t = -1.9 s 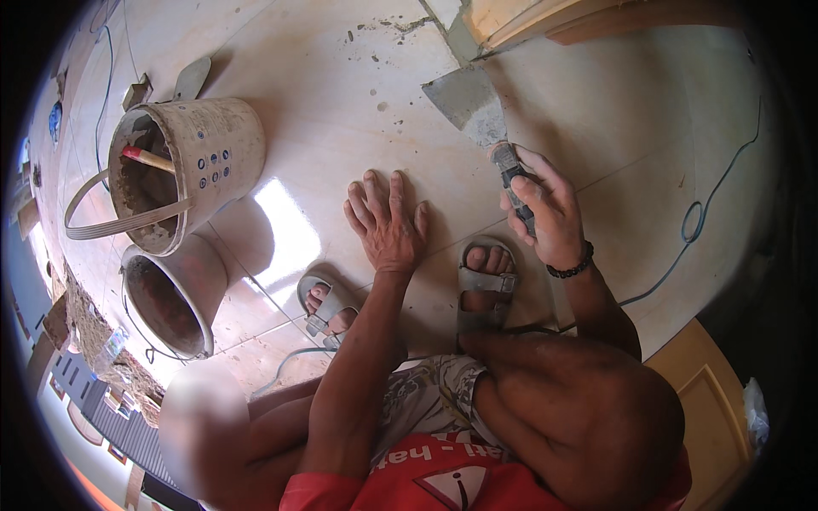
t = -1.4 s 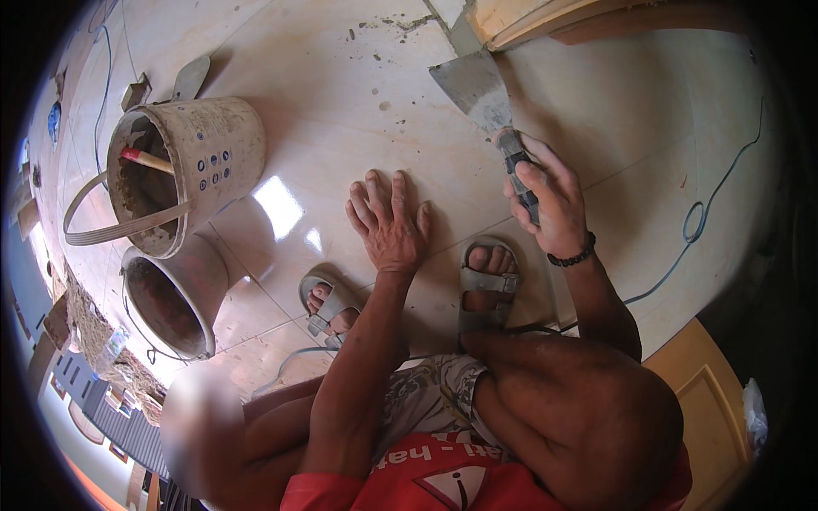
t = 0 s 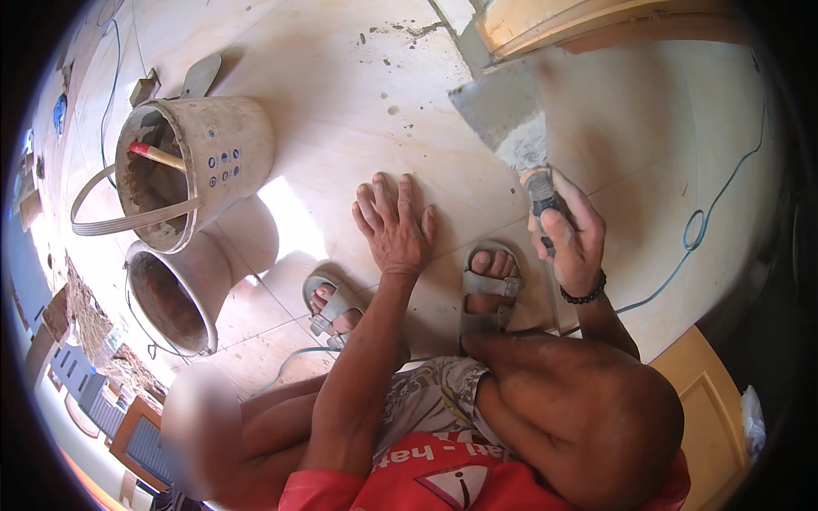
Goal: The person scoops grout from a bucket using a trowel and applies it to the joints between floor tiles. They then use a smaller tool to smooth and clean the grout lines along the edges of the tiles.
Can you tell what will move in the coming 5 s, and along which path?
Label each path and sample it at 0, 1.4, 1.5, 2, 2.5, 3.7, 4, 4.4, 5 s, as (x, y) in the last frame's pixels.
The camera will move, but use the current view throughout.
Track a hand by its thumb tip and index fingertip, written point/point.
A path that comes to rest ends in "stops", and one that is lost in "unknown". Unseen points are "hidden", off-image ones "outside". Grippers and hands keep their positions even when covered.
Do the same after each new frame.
metal putty knife with dark handle: (528, 156) (546, 126) (575, 120) (536, 203) (529, 210) (578, 216) (578, 222) (575, 205) (487, 82)
left hand: (429, 211)/(404, 176) (434, 208)/(408, 174) (433, 207)/(409, 173) (423, 173)/(404, 147) (477, 179)/(472, 187) (406, 116)/(412, 125) (380, 66)/(372, 62) (314, 137)/(315, 126) (373, 299)/(375, 275)
right hand: (546, 212)/(535, 175) (568, 158)/(558, 142) (584, 156)/(577, 136) (557, 231)/(554, 204) (573, 231)/(560, 202) (605, 248)/(596, 216) (606, 254)/(597, 224) (605, 244)/(597, 216) (549, 80)/(502, 72)

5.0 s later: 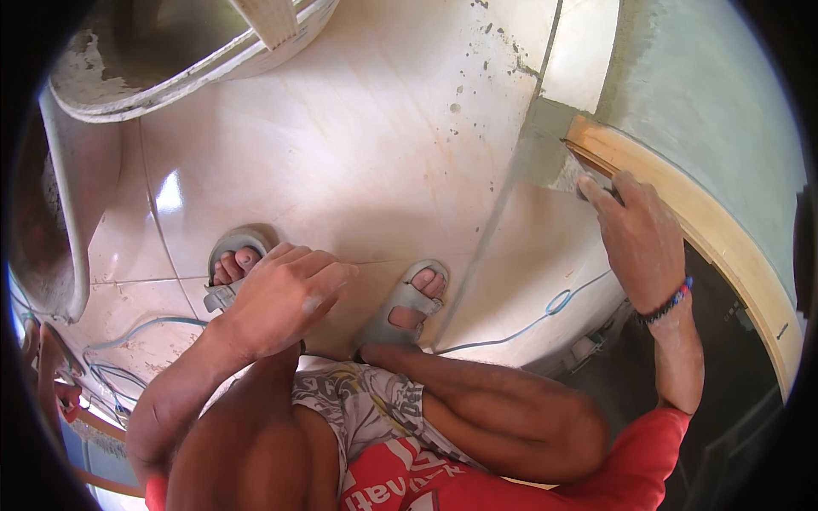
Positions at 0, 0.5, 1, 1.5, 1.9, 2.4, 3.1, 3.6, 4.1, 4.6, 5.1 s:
metal putty knife with dark handle: (574, 176) (572, 140) (571, 136) (598, 151) (573, 148) (578, 138) (565, 133) (610, 163) (583, 147) (566, 147) (636, 193)
left hand: (327, 299)/(346, 274) (303, 274)/(317, 253) (305, 280)/(317, 256) (305, 282)/(315, 256) unknown
right hand: (617, 217)/(594, 185) (610, 167)/(587, 139) (608, 161)/(592, 145) (639, 179)/(623, 163) (610, 174)/(594, 149) (613, 163)/(603, 152) (600, 154)/(591, 145) (653, 198)/(636, 174) (622, 176)/(603, 154) (605, 173)/(588, 150) (680, 236)/(661, 205)

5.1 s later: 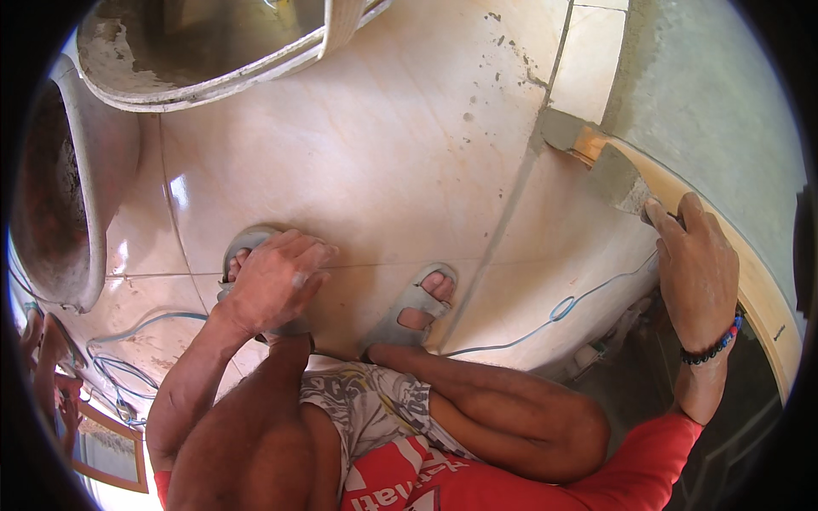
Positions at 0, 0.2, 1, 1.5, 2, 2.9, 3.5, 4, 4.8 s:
metal putty knife with dark handle: (638, 198) (635, 191) (609, 162) (607, 164) (605, 162) (602, 157) (614, 158) (607, 165) (546, 226)
right hand: (680, 239)/(661, 209) (677, 227)/(660, 199) (642, 184)/(637, 184) (638, 185)/(639, 191) (638, 187)/(628, 176) (628, 180)/(630, 187) (639, 182)/(640, 188) (644, 197)/(635, 183) (580, 262)/(573, 234)

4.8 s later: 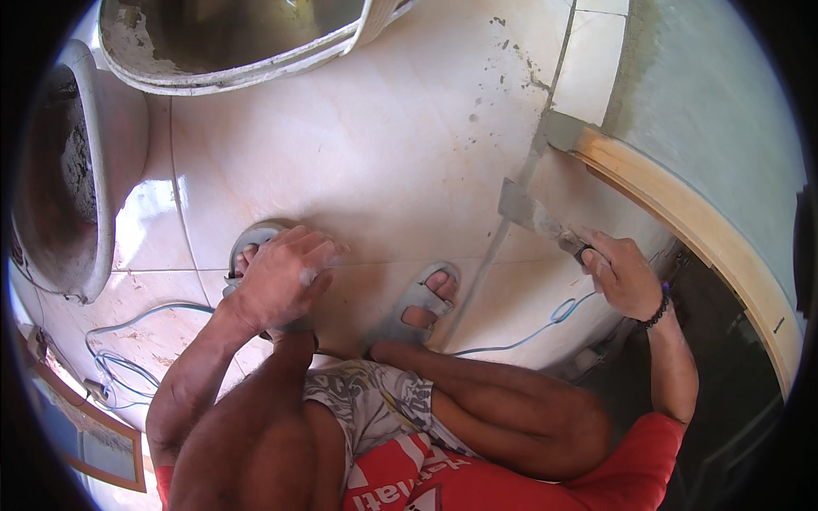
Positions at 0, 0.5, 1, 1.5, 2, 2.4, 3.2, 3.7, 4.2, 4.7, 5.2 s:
metal putty knife with dark handle: (550, 225) (531, 242) (510, 258) (543, 243) (360, 256) (72, 231) (75, 227) (74, 242) (635, 218) (607, 142) (587, 130)
left hand: (325, 276)/(332, 257) (410, 251)/(401, 221) (464, 225)/(459, 232) (438, 160)/(441, 130) (328, 236)/(322, 208) (193, 278)/(187, 259) (197, 290)/(189, 269) (126, 291)/(126, 269) (60, 275)/(68, 242) (67, 284)/(73, 253) (73, 286)/(80, 251)
right hand: (582, 260)/(575, 233) (577, 274)/(539, 260) (557, 302)/(523, 273) (567, 281)/(550, 257) (448, 327)/(424, 245) (87, 229)/(87, 193) (85, 217)/(91, 192) (82, 252)/(96, 210) (674, 273)/(649, 233) (646, 169)/(631, 159) (635, 140)/(612, 125)

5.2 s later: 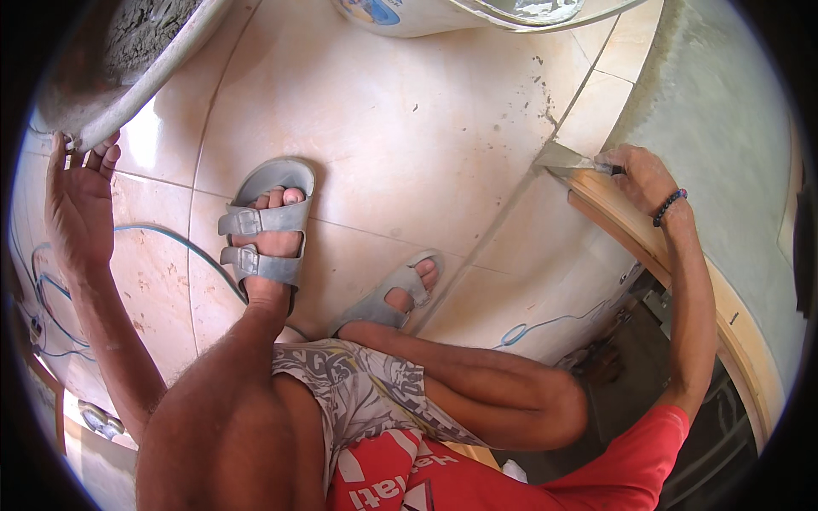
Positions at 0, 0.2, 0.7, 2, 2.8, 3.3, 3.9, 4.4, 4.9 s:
right hand: (620, 176)/(603, 162) (621, 182)/(600, 174) (598, 185)/(588, 175) (591, 191)/(592, 164) (589, 195)/(594, 167) (590, 191)/(592, 165) (600, 194)/(608, 170) (588, 193)/(593, 165) (588, 196)/(592, 171)

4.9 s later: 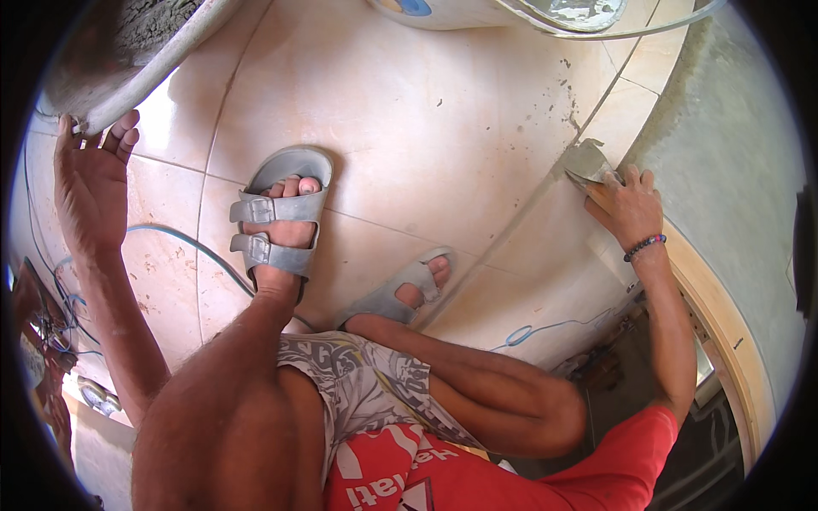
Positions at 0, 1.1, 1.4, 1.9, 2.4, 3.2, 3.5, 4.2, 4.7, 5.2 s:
metal putty knife with dark handle: (602, 172) (589, 143) (611, 176) (614, 194) (591, 176) (598, 176) (591, 170) (597, 177) (595, 170) (605, 183)
left hand: (65, 129)/(93, 97) (105, 89)/(137, 87) (105, 70)/(136, 66) (68, 131)/(101, 94) (65, 138)/(97, 99) stops
right hand: (606, 201)/(611, 176) (619, 184)/(620, 165) (632, 201)/(633, 183) (638, 215)/(627, 206) (603, 193)/(604, 187) (617, 192)/(610, 185) (604, 191)/(607, 179) (606, 196)/(610, 187) (601, 193)/(607, 182) (615, 199)/(618, 191)

